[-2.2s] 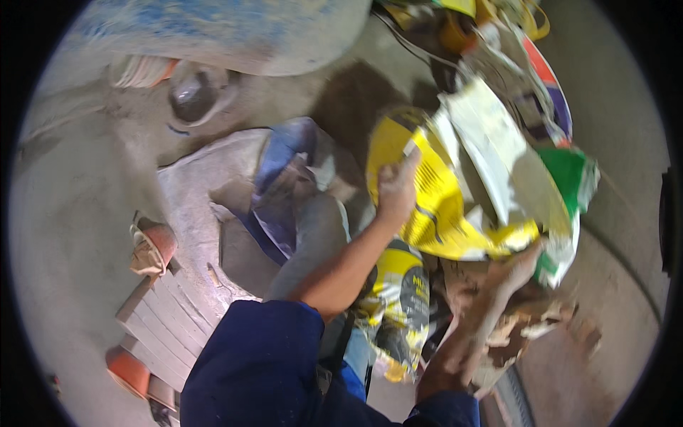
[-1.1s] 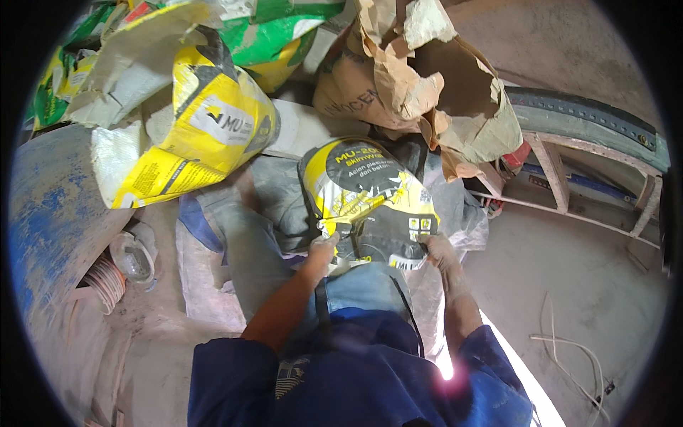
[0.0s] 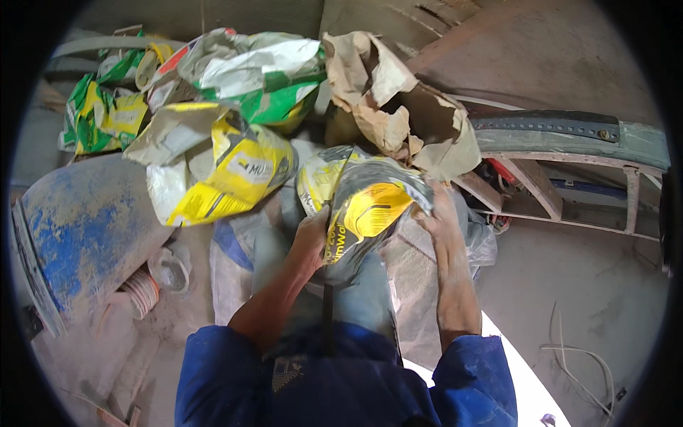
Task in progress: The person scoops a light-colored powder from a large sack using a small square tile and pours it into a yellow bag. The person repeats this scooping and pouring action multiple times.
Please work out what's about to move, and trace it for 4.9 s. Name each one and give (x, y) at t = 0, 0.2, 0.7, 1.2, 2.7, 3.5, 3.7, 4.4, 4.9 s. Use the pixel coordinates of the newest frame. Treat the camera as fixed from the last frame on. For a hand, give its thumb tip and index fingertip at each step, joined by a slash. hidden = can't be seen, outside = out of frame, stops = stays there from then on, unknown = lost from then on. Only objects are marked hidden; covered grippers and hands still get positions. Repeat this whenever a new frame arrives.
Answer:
yellow and gray Skimwall sack: (361, 208) (358, 197) (361, 196) (359, 204) (354, 183) stops
left hand: (325, 205)/(340, 208) (324, 189)/(339, 191) (323, 206)/(290, 195) (299, 183)/(291, 184) (233, 376)/(227, 371) (234, 355)/(233, 353) (225, 352)/(225, 347) (237, 377)/(234, 371) (272, 381)/(265, 373)
right hand: (427, 176)/(414, 178) (418, 163)/(405, 169) (371, 208)/(384, 177) (401, 234)/(398, 226) (416, 312)/(414, 315) (373, 382)/(372, 379) (370, 386)/(368, 384) (356, 390)/(355, 386) (359, 398)/(357, 395)

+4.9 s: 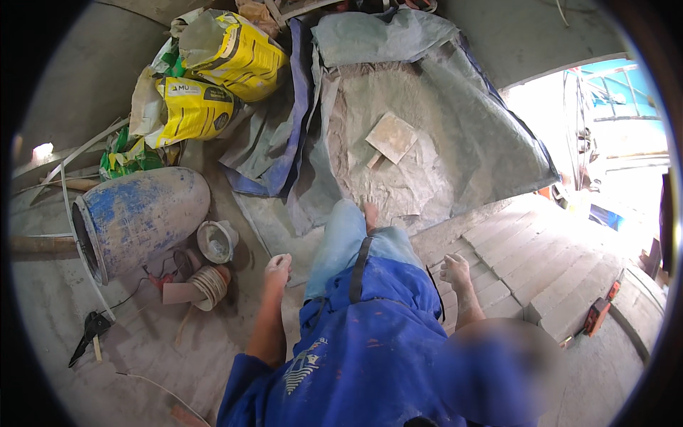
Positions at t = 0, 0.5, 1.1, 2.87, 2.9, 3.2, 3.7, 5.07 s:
gray and blue tarp: (368, 133) (368, 133) (357, 175) (373, 120) (371, 120) (367, 126) (365, 124) (398, 114)
square tile-like scoop with handle: (392, 138) (392, 138) (392, 138) (477, 201) (478, 199) (477, 188) (449, 171) (513, 196)
left hand: (289, 254)/(287, 255) (353, 197)/(333, 205) (287, 184)/(278, 188) (304, 134)/(300, 129) (312, 136)/(308, 132) (325, 135)/(322, 131) (333, 140)/(332, 136) (367, 65)/(350, 68)
right hand: (445, 256)/(443, 256) (395, 214)/(396, 217) (376, 158)/(381, 165) (474, 252)/(475, 253) (476, 249)/(477, 250) (481, 236)/(482, 237) (463, 219)/(463, 220) (506, 238)/(507, 239)

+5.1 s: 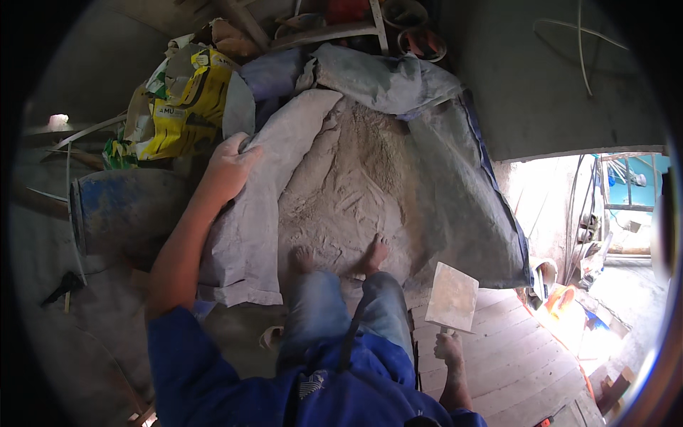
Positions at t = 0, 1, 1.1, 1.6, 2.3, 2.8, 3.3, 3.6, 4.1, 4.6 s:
gray and blue tarp: (352, 176) (313, 188) (303, 186) (283, 177) (307, 175) (365, 198) stops
square tile-like scoop with handle: (452, 298) (387, 324) (364, 335) (347, 334) (298, 300) (262, 252) (266, 237) (283, 224) (313, 210) (308, 209)
left hand: (260, 145)/(252, 143) (275, 236)/(276, 234) (245, 205)/(245, 209) (180, 142)/(182, 141) (187, 159)/(189, 153) (190, 205)/(197, 198) (199, 201)/(205, 198) (198, 197)/(204, 193) (197, 195)/(203, 191) (205, 201)/(208, 198)
right hand: (439, 334)/(441, 335) (372, 353)/(375, 351) (348, 364)/(348, 363) (329, 362)/(327, 361) (267, 315)/(267, 317) (236, 265)/(236, 268) (249, 246)/(248, 248) (270, 231)/(268, 234) (296, 219)/(296, 225) (288, 231)/(294, 231)

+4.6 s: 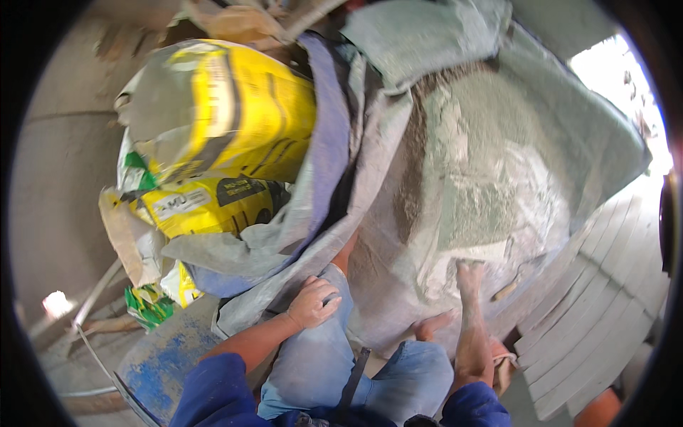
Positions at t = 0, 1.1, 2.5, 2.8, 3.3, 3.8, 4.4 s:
yellow sack with torn white flap: (181, 219) (181, 219) (181, 219) (177, 238) (191, 233) (137, 272) (191, 224)
yellow and gray Skimwall sack: (219, 112) (236, 103) (233, 117) stops
square tile-like scoop with handle: (475, 219) (252, 174) (236, 89) (251, 61) (221, 74) (180, 91) (207, 96)
left hand: (338, 304)/(337, 297) (255, 191)/(245, 176) (216, 184)/(214, 192) (220, 242)/(204, 251) (252, 241)/(255, 241) (174, 266)/(168, 283) (213, 248)/(226, 257)
right hand: (461, 262)/(464, 256) (284, 283)/(298, 258) (284, 24)/(304, 14) (302, 54)/(333, 64) (261, 114)/(291, 128) (215, 135)/(243, 132) (246, 192)/(268, 176)

